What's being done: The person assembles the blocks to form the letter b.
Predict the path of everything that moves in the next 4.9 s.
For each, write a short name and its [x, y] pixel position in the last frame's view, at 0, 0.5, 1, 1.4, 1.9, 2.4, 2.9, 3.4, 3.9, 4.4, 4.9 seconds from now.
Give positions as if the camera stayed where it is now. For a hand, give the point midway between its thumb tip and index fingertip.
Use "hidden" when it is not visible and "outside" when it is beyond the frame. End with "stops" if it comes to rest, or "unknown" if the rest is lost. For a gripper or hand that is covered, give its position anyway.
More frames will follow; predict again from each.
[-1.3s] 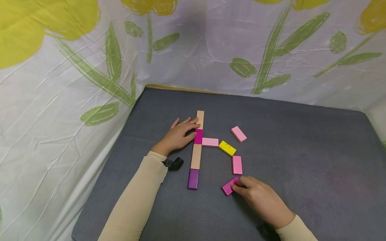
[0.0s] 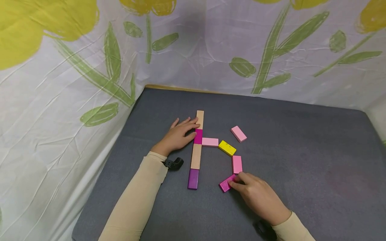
light pink block: [239, 133] [239, 133] [239, 133] [239, 133] [239, 133] [239, 133] [238, 134] [238, 134] [237, 134] [222, 148] [213, 170]
right hand: [229, 185] [229, 185] [229, 185] [231, 180] [241, 151] [238, 139] [235, 140] [236, 138] [235, 138] [222, 153] [214, 173]

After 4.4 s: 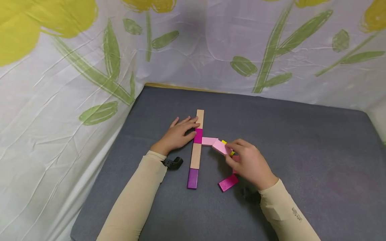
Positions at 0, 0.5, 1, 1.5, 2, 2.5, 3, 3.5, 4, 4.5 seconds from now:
light pink block: [222, 148] [212, 169] [208, 180] [207, 184] stops
right hand: [222, 152] [213, 172] [208, 183] [208, 186] [208, 188] [208, 187] [219, 185] stops

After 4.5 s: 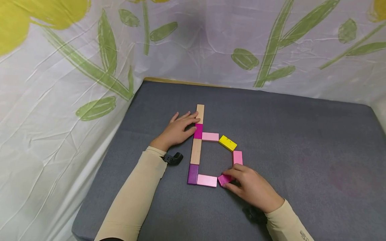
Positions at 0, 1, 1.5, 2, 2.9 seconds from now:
right hand: [220, 180] [234, 159] [234, 159] [237, 150] [237, 137]

